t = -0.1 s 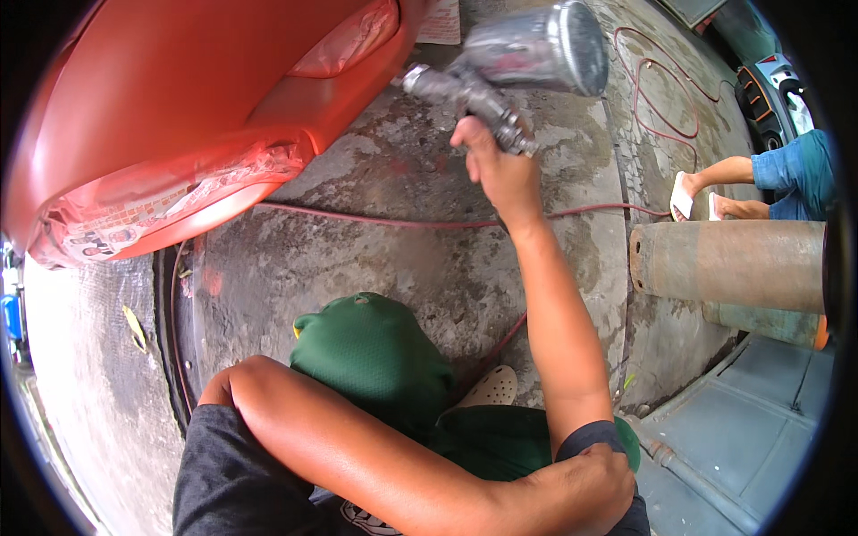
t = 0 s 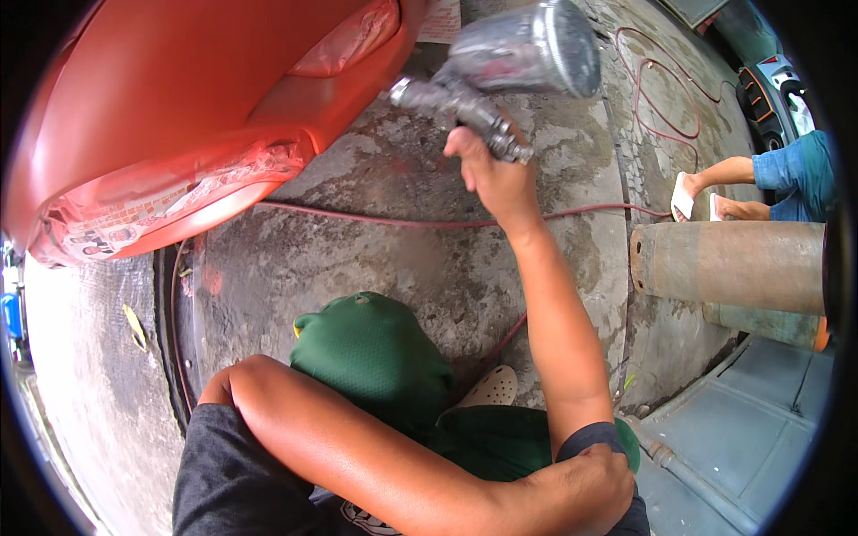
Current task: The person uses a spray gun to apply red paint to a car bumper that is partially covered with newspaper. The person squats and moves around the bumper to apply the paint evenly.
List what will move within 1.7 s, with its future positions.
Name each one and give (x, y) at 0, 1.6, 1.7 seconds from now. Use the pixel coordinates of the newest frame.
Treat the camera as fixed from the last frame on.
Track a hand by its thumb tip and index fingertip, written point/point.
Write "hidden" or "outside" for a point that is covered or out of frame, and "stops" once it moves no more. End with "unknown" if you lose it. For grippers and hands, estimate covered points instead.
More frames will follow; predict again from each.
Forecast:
metal spray gun with paint cup: (488, 83) (472, 105) (493, 89)
left hand: (601, 502)/(592, 482) (618, 486)/(611, 466) (622, 480)/(614, 461)
right hand: (455, 132)/(455, 125) (449, 161)/(456, 154) (467, 132)/(475, 127)

